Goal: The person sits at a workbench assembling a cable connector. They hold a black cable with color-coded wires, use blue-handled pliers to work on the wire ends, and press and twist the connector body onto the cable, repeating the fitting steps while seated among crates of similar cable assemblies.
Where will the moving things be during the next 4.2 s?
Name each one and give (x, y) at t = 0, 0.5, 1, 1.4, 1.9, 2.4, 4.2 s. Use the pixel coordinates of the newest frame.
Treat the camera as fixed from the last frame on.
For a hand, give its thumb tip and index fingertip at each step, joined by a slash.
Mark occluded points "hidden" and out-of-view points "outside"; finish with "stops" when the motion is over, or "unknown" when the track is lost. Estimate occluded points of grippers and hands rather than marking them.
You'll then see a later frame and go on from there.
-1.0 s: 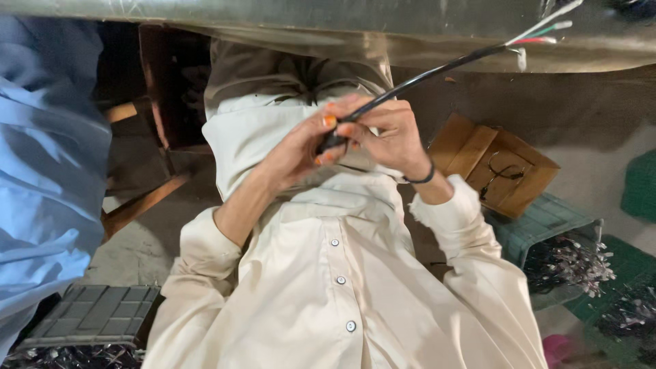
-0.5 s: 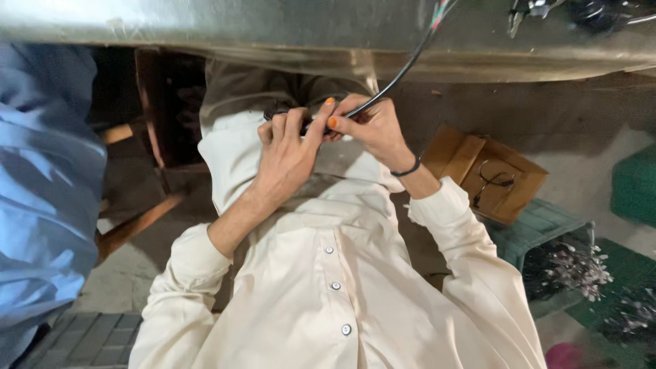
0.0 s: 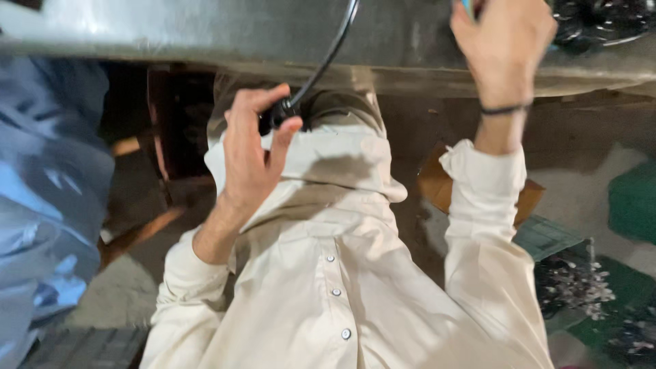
black cable with connector: (319, 72) (315, 82) (331, 106) (308, 94) (310, 96) (309, 97) hidden
blue-handled pliers: hidden (330, 144) (340, 134) (336, 145) (332, 146) (328, 150) outside
left hand: (301, 120)/(281, 90) (297, 121)/(283, 98) (306, 144)/(296, 125) (302, 131)/(282, 113) (302, 132)/(283, 116) (298, 132)/(283, 116) outside

